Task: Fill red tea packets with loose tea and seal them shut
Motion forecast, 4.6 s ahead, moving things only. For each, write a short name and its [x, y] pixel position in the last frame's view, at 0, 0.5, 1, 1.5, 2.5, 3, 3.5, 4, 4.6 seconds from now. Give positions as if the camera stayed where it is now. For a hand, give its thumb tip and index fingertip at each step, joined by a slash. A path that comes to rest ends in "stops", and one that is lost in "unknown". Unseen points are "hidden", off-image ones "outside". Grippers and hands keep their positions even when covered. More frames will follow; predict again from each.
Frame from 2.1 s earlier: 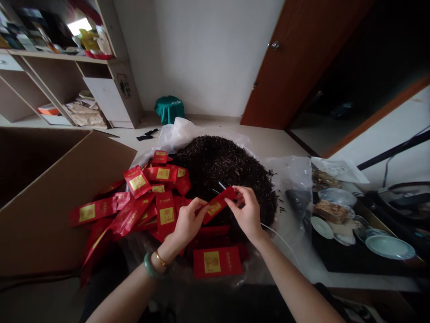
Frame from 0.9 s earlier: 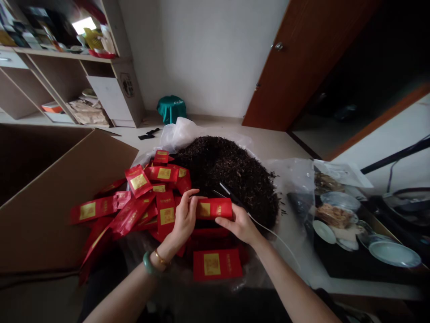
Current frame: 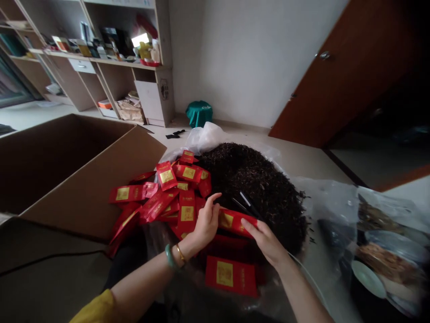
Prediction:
red tea packet with gold label: [235, 222] [233, 218] [233, 218] [231, 217] [213, 195] [221, 204] stops
left hand: [217, 203]/[220, 195] [227, 215]/[225, 192] [224, 222]/[238, 208] [226, 222]/[235, 209] [221, 200]/[213, 184] [227, 211]/[223, 193] stops
right hand: [240, 219]/[230, 218] [242, 217]/[231, 213] [245, 215]/[230, 215] [248, 213]/[230, 218] [215, 199]/[221, 188] [227, 234]/[222, 210] unknown

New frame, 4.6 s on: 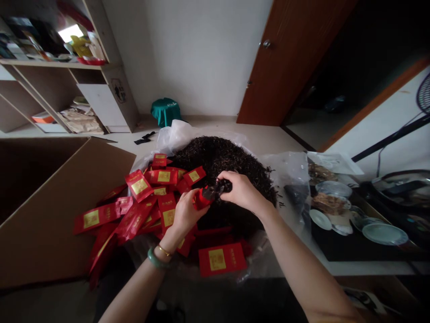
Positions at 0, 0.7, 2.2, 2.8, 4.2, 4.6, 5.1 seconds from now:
red tea packet with gold label: [203, 198] [202, 200] [200, 199] [202, 200] [203, 205] [210, 209] [208, 216]
handful of dark tea leaves: [220, 188] [208, 193] hidden hidden hidden hidden hidden
left hand: [205, 205]/[200, 190] [208, 205]/[202, 190] [205, 204]/[200, 187] [206, 205]/[202, 189] [210, 208]/[198, 185] [208, 211]/[214, 202] [206, 218]/[207, 213]
right hand: [222, 193]/[216, 185] [211, 191]/[201, 189] [216, 225]/[208, 211] [222, 194]/[220, 191] [211, 207]/[207, 200] [218, 207]/[217, 210] [215, 217]/[216, 216]

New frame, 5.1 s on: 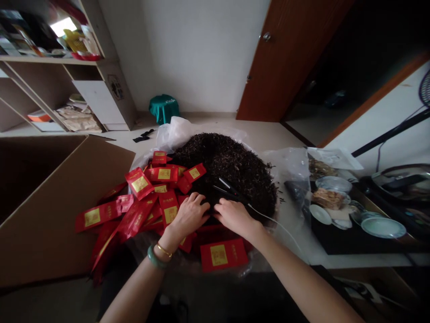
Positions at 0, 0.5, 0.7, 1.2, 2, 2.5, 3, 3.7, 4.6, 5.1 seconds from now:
black corded handheld heat sealer: [233, 192] [233, 192] [233, 192] [233, 192] [233, 192] [229, 189] [231, 187] [218, 198] stops
left hand: [207, 215]/[208, 210] [211, 204]/[208, 188] [212, 200]/[210, 198] [215, 202]/[208, 202] [217, 202]/[215, 202] [220, 210]/[217, 207] [221, 209]/[216, 206] [221, 210]/[218, 206] [221, 213]/[218, 208] [220, 213]/[217, 210]
right hand: [216, 214]/[217, 213] [218, 203]/[217, 201] [216, 204]/[217, 192] [213, 201]/[216, 202] [213, 199]/[216, 202] [225, 195]/[227, 184] [228, 194]/[226, 185] [222, 203]/[217, 198] stops

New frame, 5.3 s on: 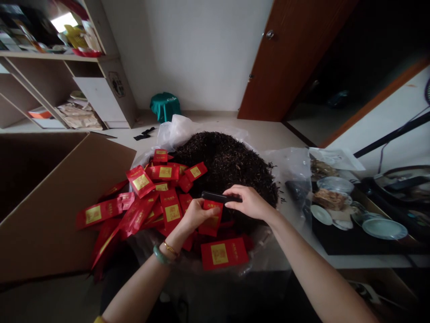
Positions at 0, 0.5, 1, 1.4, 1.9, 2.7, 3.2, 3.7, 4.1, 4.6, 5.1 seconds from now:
red tea packet with gold label: [210, 217] [206, 213] [206, 215] [204, 213] [148, 188] [155, 193] stops
red tea packet with gold label: [224, 253] [224, 253] [224, 253] [224, 253] [224, 253] [220, 212] [214, 211] [211, 198] [216, 206] [214, 208] [217, 202]
black corded handheld heat sealer: [222, 197] [236, 190] hidden hidden hidden [245, 195] stops
left hand: [221, 208]/[218, 206] [211, 195]/[210, 198] [207, 193]/[207, 201] [202, 188]/[208, 193] [198, 192]/[198, 188] [222, 211]/[220, 199] [214, 202]/[214, 203] [208, 194]/[205, 197] [212, 203]/[215, 201] [211, 200]/[213, 202] [210, 198]/[214, 198]
right hand: [226, 204]/[221, 197] [236, 194]/[234, 185] [209, 196]/[210, 197] [210, 196]/[211, 195] [199, 185]/[194, 167] [228, 209]/[224, 211] [222, 198]/[214, 185] [216, 199]/[218, 182] [225, 199]/[218, 193] [222, 191]/[219, 187] [214, 206]/[215, 205]

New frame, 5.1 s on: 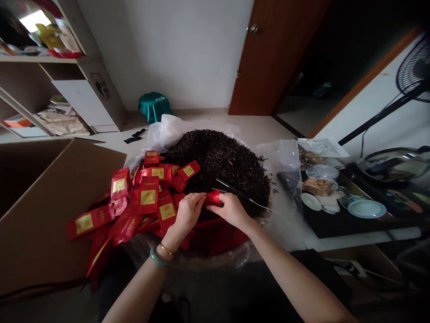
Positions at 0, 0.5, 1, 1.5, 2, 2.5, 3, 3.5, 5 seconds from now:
red tea packet with gold label: [210, 199] [212, 198] [211, 197] [209, 200] [210, 199] [208, 202] [203, 198] [201, 197] [201, 204]
left hand: [204, 196]/[208, 195] [198, 191]/[204, 192] [204, 204]/[209, 189] [206, 206]/[211, 192] [206, 207]/[209, 192] [205, 207]/[209, 192] [201, 202]/[203, 189] [201, 201]/[199, 186] [196, 199]/[204, 197]
right hand: [208, 204]/[209, 202] [212, 201]/[206, 198] [213, 195]/[206, 197] [206, 201]/[201, 204] [206, 199]/[200, 202] [206, 198]/[203, 207] [223, 204]/[218, 201] [211, 223]/[202, 200] [208, 194]/[206, 184]

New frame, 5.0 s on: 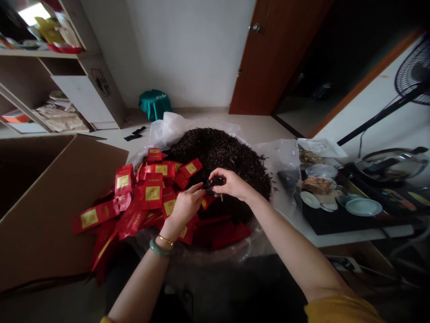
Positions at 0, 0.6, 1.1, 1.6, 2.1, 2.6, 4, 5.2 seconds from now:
left hand: [199, 195]/[207, 193] [197, 195]/[204, 196] [198, 196]/[204, 196] [209, 196]/[210, 196] [209, 194]/[208, 195] [209, 197]/[209, 197] [207, 198]/[207, 199] [203, 196]/[204, 195]
right hand: [212, 189]/[210, 180] [209, 192]/[204, 188] [211, 183]/[205, 185] [215, 189]/[205, 190] [216, 187]/[208, 187] [216, 195]/[210, 188] [213, 200]/[212, 201] [221, 201]/[215, 197]

